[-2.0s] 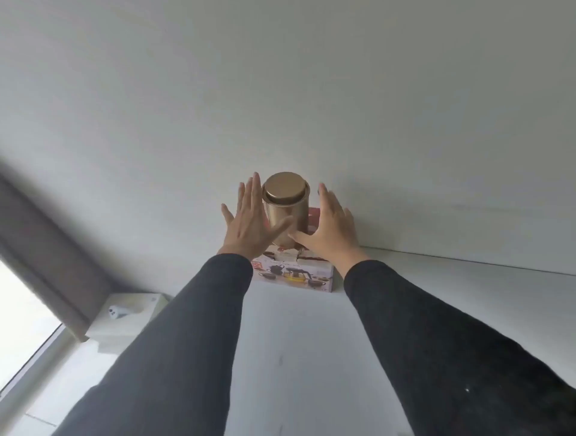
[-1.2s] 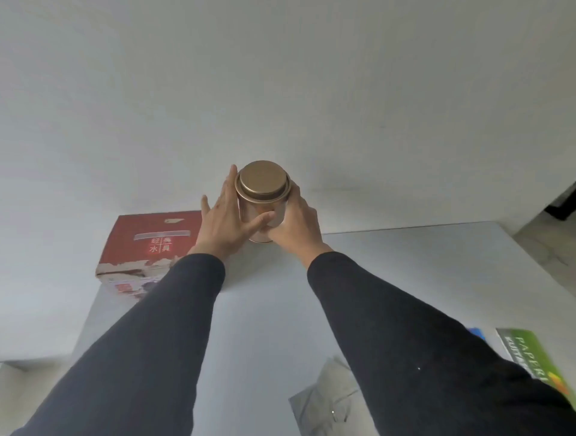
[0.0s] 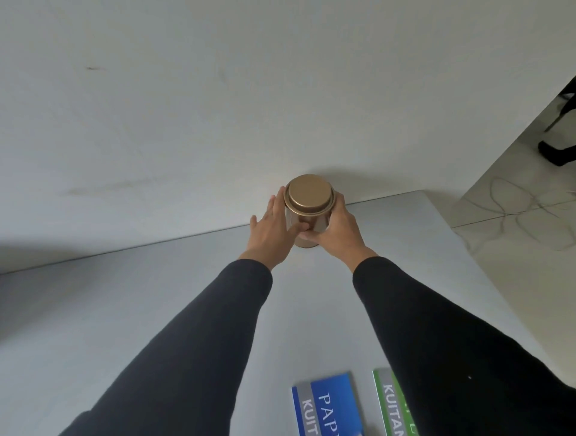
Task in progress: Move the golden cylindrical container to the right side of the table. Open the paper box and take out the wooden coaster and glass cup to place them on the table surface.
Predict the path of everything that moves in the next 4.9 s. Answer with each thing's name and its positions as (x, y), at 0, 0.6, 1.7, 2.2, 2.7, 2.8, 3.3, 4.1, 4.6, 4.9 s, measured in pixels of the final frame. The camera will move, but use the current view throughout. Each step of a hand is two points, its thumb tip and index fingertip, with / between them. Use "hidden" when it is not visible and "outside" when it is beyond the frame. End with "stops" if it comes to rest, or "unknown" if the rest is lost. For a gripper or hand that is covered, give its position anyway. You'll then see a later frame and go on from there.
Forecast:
left hand: (304, 220)/(283, 185) (286, 232)/(265, 197) outside outside outside outside outside outside outside outside
right hand: (298, 231)/(324, 193) (307, 248)/(339, 216) outside outside outside outside outside outside outside outside

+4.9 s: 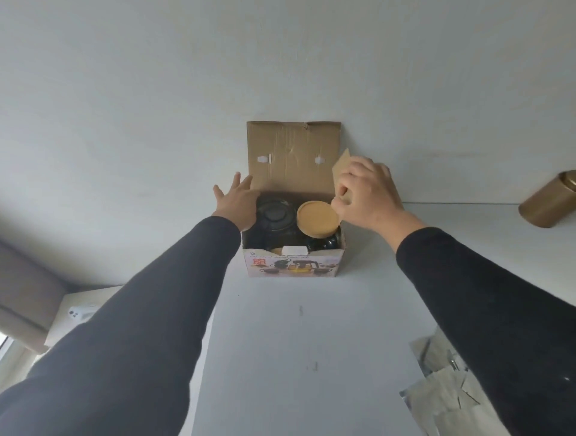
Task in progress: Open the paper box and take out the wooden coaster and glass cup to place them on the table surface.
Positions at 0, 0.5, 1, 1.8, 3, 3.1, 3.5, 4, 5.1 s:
light wooden coaster stack: (318, 218) (318, 218) (312, 217) (314, 218) (358, 192) (381, 191) (483, 219) (480, 226) (467, 217)
darker striped wooden coaster stack: (277, 250) (277, 250) hidden hidden (291, 227) (302, 213) (403, 210) (423, 222) (432, 217)
left hand: (243, 210)/(259, 195) (273, 219)/(278, 214) (282, 242)/(295, 232) (285, 250)/(296, 243) (294, 209)/(297, 207) (303, 191)/(305, 188) (399, 188)/(392, 189) (416, 211)/(410, 212) (448, 228)/(425, 200)
right hand: (339, 200)/(348, 203) (367, 213)/(380, 213) (299, 220)/(317, 196) (296, 235)/(312, 196) (364, 178)/(381, 178) (392, 177)/(403, 182) (502, 210)/(500, 215) (497, 228)/(493, 223) (457, 229)/(463, 205)

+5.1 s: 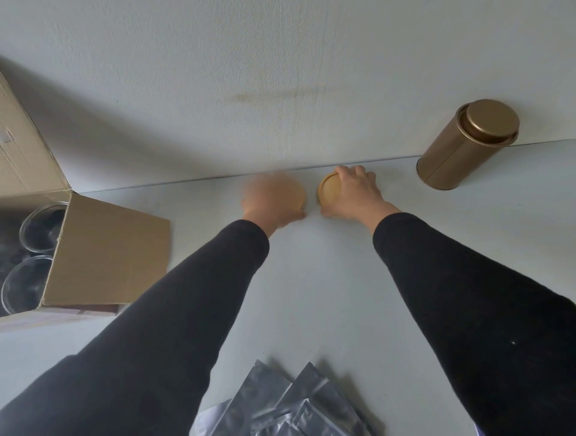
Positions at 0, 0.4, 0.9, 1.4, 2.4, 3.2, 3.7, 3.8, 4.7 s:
glass cup with black handle: (26, 284) (26, 284) (26, 284) (26, 284) (12, 276) (253, 274) (356, 258) (356, 253) (356, 249)
left hand: (306, 211)/(280, 170) (308, 209)/(287, 168) (243, 193)/(216, 143) outside outside (128, 256)/(130, 216) (250, 293)/(226, 257) (251, 291)/(228, 255) (239, 266)/(221, 227)
right hand: (321, 210)/(337, 170) (322, 209)/(337, 166) (279, 179)/(305, 125) outside/(53, 235) outside/(54, 248) (209, 284)/(274, 258) (326, 270)/(369, 250) (328, 265)/(368, 243) (329, 241)/(372, 199)

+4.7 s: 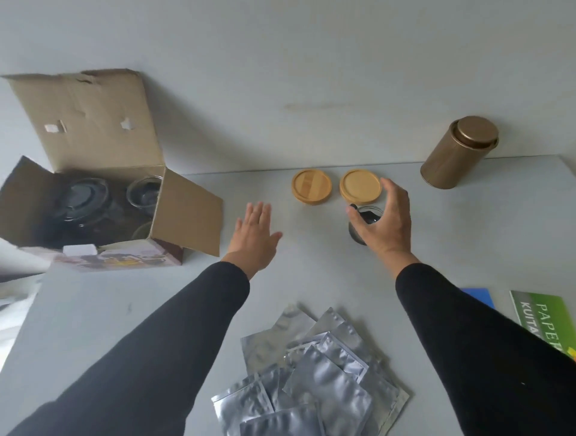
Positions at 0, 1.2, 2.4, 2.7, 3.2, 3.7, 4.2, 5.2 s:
glass cup with black handle: (145, 193) (134, 190) (314, 223) stops
glass cup with black handle: (142, 231) (142, 231) (142, 231) (142, 231) (142, 231) hidden hidden (344, 264)
left hand: (277, 229)/(264, 200) (77, 202)/(65, 177) (266, 275)/(252, 228) (265, 276)/(254, 226) (224, 217)/(228, 192) (90, 214)/(90, 178) (85, 216)/(83, 176) (245, 256)/(241, 225)
right hand: (348, 208)/(380, 181) (118, 202)/(149, 169) (292, 229)/(329, 212) (293, 228)/(327, 208) (254, 184)/(276, 166) (118, 230)/(138, 216) (125, 227)/(140, 206) (316, 266)/(359, 247)

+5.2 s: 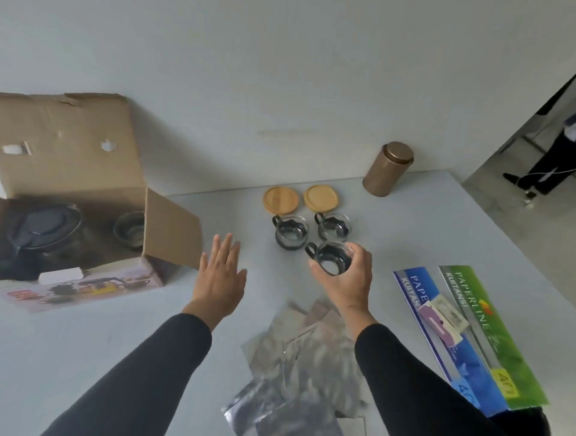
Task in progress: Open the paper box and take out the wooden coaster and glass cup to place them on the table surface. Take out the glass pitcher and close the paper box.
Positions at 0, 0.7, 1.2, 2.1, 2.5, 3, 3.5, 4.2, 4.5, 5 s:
glass cup with black handle: (332, 258) (348, 259) stops
glass cup with black handle: (131, 229) (131, 229) (131, 229) (132, 232) (129, 195) (284, 251) (309, 266) stops
left hand: (244, 264)/(235, 237) (263, 291)/(246, 259) (209, 222)/(212, 198) (69, 230)/(45, 201) (68, 226)/(46, 203) (212, 253)/(205, 219) (251, 295)/(234, 264) (120, 228)/(126, 205) outside outside
right hand: (311, 262)/(342, 242) (329, 267)/(358, 247) (268, 218)/(283, 199) (130, 234)/(139, 205) (108, 218)/(136, 174) (264, 259)/(295, 234) (294, 274)/(318, 249) (188, 235)/(198, 204) (28, 244)/(55, 246) (4, 250)/(42, 260)

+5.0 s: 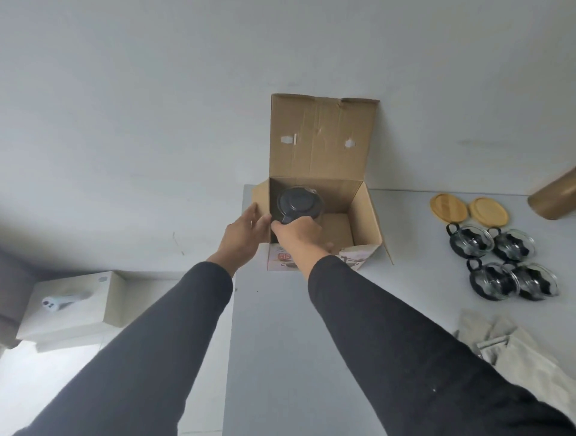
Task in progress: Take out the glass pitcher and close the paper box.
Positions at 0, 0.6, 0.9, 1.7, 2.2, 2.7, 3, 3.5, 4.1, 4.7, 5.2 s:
red paper box: (320, 211) (320, 211) (320, 211) (320, 211) (320, 211) (320, 211) (320, 211) (304, 215) (305, 219) (305, 216) (310, 234)
glass pitcher with black lid: (299, 210) (323, 191) (360, 167) (454, 224) (447, 226) (442, 225) stops
left hand: (268, 213)/(256, 204) (268, 212)/(260, 213) (288, 212)/(282, 192) (403, 324)/(381, 284) (396, 325)/(375, 283) (374, 285)/(357, 294) (298, 244)/(269, 254) (253, 243)/(241, 211) (269, 203)/(269, 208) (248, 122)/(244, 133) (274, 201)/(277, 204)
right hand: (276, 219)/(289, 230) (321, 191)/(325, 207) (363, 166)/(361, 178) (465, 237)/(456, 243) (454, 242)/(454, 252) (463, 236)/(461, 245) (408, 248)/(399, 267) (366, 235)/(375, 234) (358, 204)/(355, 226) (374, 128)/(363, 141) (371, 208)/(361, 218)

